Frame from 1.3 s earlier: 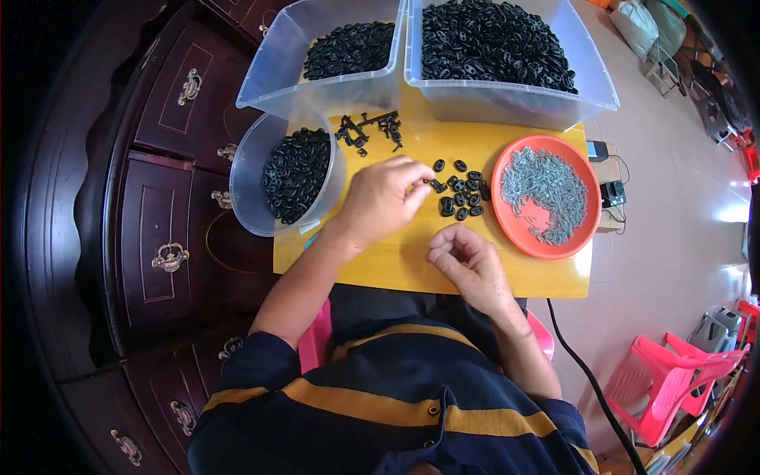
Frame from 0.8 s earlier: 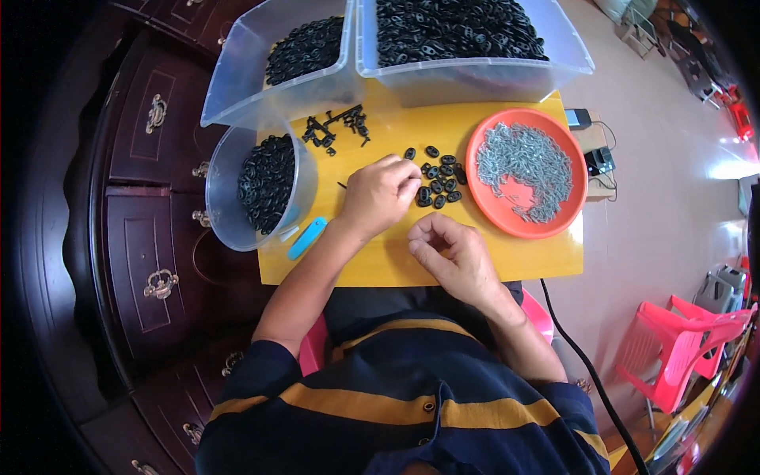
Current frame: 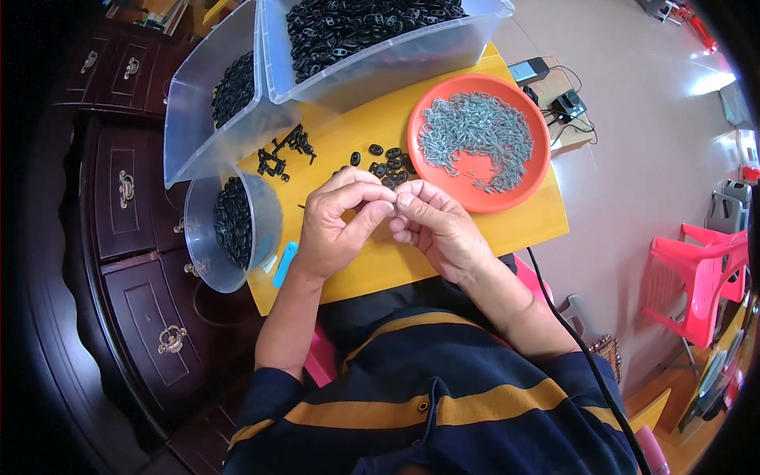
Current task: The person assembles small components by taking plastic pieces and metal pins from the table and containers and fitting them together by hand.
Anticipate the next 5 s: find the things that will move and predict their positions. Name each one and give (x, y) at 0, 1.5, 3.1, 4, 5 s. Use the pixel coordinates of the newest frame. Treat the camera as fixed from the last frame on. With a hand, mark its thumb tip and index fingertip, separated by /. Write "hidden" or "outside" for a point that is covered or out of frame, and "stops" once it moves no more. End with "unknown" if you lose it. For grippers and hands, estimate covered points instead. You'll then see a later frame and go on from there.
small silver metal spring pin: hidden hidden (424, 175) (445, 163) (410, 159)
left hand: (386, 205)/(389, 196) (464, 175)/(461, 169) (409, 180)/(405, 176) (438, 169)/(436, 168) (405, 164)/(406, 161)
right hand: (405, 193)/(397, 197) (363, 274)/(360, 266) (429, 180)/(417, 179) (455, 162)/(447, 170) (486, 161)/(491, 157)

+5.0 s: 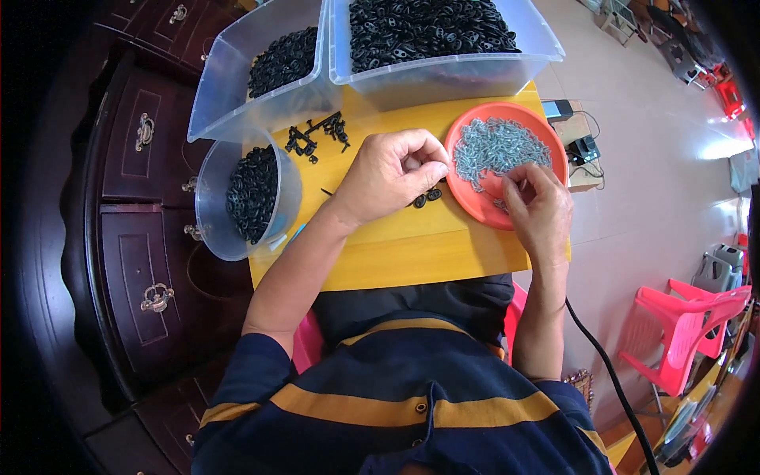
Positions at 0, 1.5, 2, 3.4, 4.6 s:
small black plastic plunger insert: hidden (455, 190) (454, 191) hidden (472, 180)
small silver metal spring pin: (449, 166) (449, 188) (451, 190) hidden hidden
left hand: (444, 169)/(444, 167) (441, 187)/(439, 187) (444, 188)/(441, 190) (422, 211)/(419, 198) (417, 210)/(412, 204)
right hand: (511, 183)/(516, 181) (460, 193)/(468, 182) (458, 197)/(468, 189) unknown

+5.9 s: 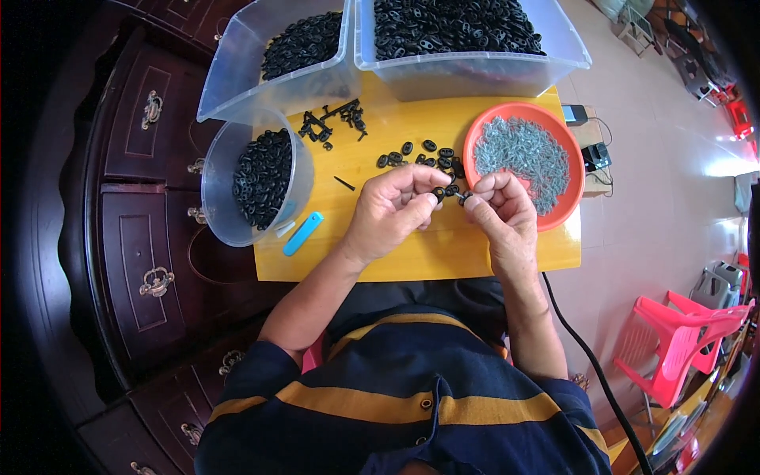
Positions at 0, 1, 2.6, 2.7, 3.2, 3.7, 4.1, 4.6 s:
black oval plastic housing: (438, 194) (443, 200) (462, 195) (462, 197) (460, 197) (460, 198) (463, 196) (467, 189)
left hand: (430, 199)/(446, 180) (439, 212)/(448, 190) (456, 208)/(467, 173) (457, 210)/(467, 180) (457, 211)/(466, 181) (457, 210)/(469, 183) (460, 207)/(469, 184) (464, 205)/(476, 179)
right hand: (470, 201)/(478, 187) (464, 206)/(472, 192) (474, 194)/(461, 193) (479, 194)/(467, 195) (478, 195)/(468, 201) (477, 194)/(468, 200) (477, 192)/(469, 199) (482, 186)/(472, 192)

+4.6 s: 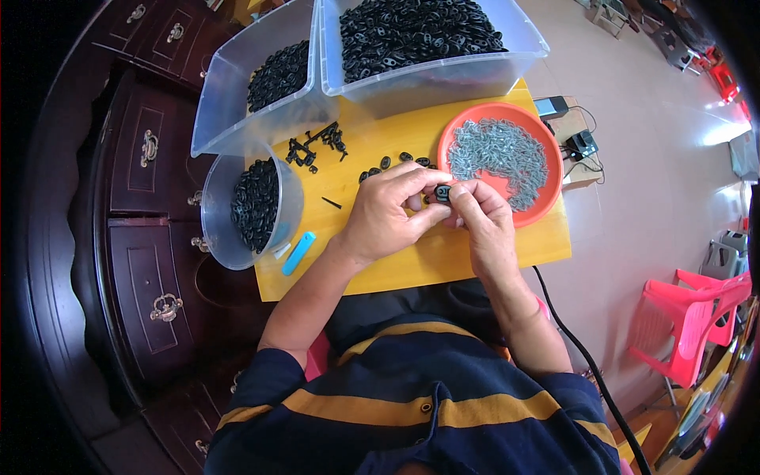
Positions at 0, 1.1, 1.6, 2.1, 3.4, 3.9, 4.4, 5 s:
black oval plastic housing: (443, 194) (443, 191) (303, 103) hidden hidden hidden hidden hidden
left hand: (442, 209)/(449, 183) (443, 201)/(453, 173) (297, 113)/(303, 85) (376, 188)/(381, 174) (417, 181)/(417, 184) (491, 186)/(494, 177) (485, 190)/(486, 184) (488, 195)/(489, 189)
right hand: (457, 189)/(449, 196) (456, 186)/(447, 194) (434, 210)/(426, 214) (411, 238)/(413, 238) (421, 220)/(427, 219) (402, 281)/(402, 279) stops

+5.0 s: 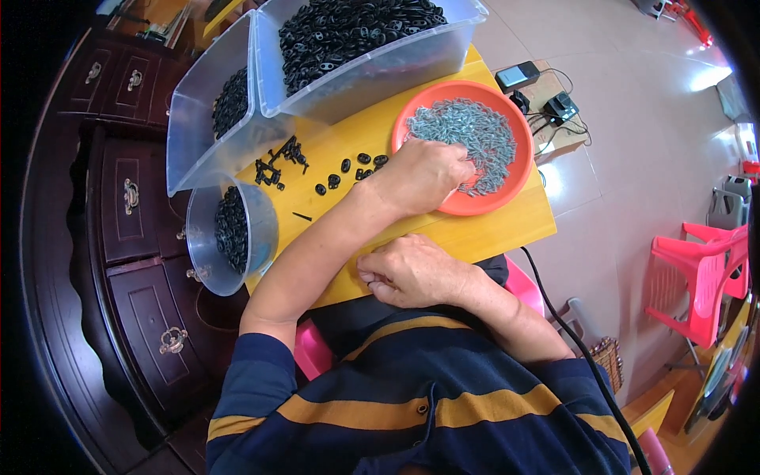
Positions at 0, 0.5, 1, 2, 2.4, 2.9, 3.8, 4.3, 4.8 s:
small black plastic plunger insert: hidden hidden (386, 216) (390, 210) (393, 210) (447, 160) (440, 165) (437, 163) (433, 161)
black oval plastic housing: hidden hidden hidden hidden hidden hidden (399, 204) (452, 236) (455, 242)
small silver metal spring pin: hidden (432, 157) (369, 196) (379, 211) (384, 210) hidden hidden hidden hidden
left hand: (455, 181)/(456, 174) (422, 155)/(424, 150) (363, 204)/(364, 185) (373, 215)/(375, 184) (377, 214)/(381, 184) (385, 210)/(387, 185) (396, 210)/(398, 208) (446, 243)/(453, 229) (456, 250)/(455, 235)
right hand: (379, 281)/(378, 279) (379, 276)/(382, 272) (387, 222)/(386, 213) (391, 214)/(392, 202) (395, 215)/(396, 205) (449, 164)/(448, 152) (444, 169)/(444, 156) (444, 164)/(440, 155) (443, 166)/(437, 154)

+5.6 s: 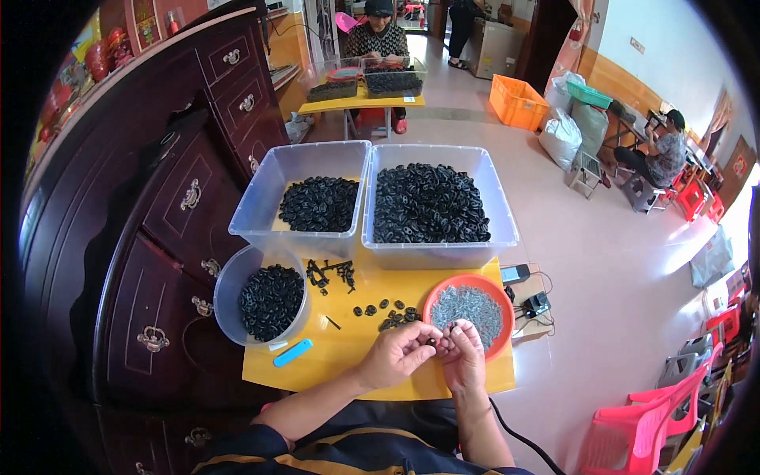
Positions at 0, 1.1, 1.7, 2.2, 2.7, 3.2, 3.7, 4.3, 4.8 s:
small black plastic plunger insert: (451, 327) (427, 343) (421, 344) (420, 343) (421, 342) (441, 331) (443, 331) (419, 342) (417, 343)
black oval plastic housing: (431, 342) (407, 330) (406, 338) (407, 339) (407, 337) (442, 365) (440, 378) (400, 334) (405, 341)
left hand: (434, 350)/(439, 338) (405, 336)/(409, 320) (404, 347)/(411, 331) (404, 349)/(412, 333) (407, 347)/(412, 330) (437, 369)/(439, 360) (437, 382)/(442, 373) (401, 345)/(406, 325) (406, 352)/(412, 332)
right hand: (456, 331)/(459, 324) (434, 342)/(435, 336) (427, 343)/(425, 336) (425, 344)/(424, 335) (425, 343)/(424, 335) (447, 333)/(448, 326) (448, 333)/(448, 327) (426, 343)/(425, 334) (422, 344)/(421, 336)

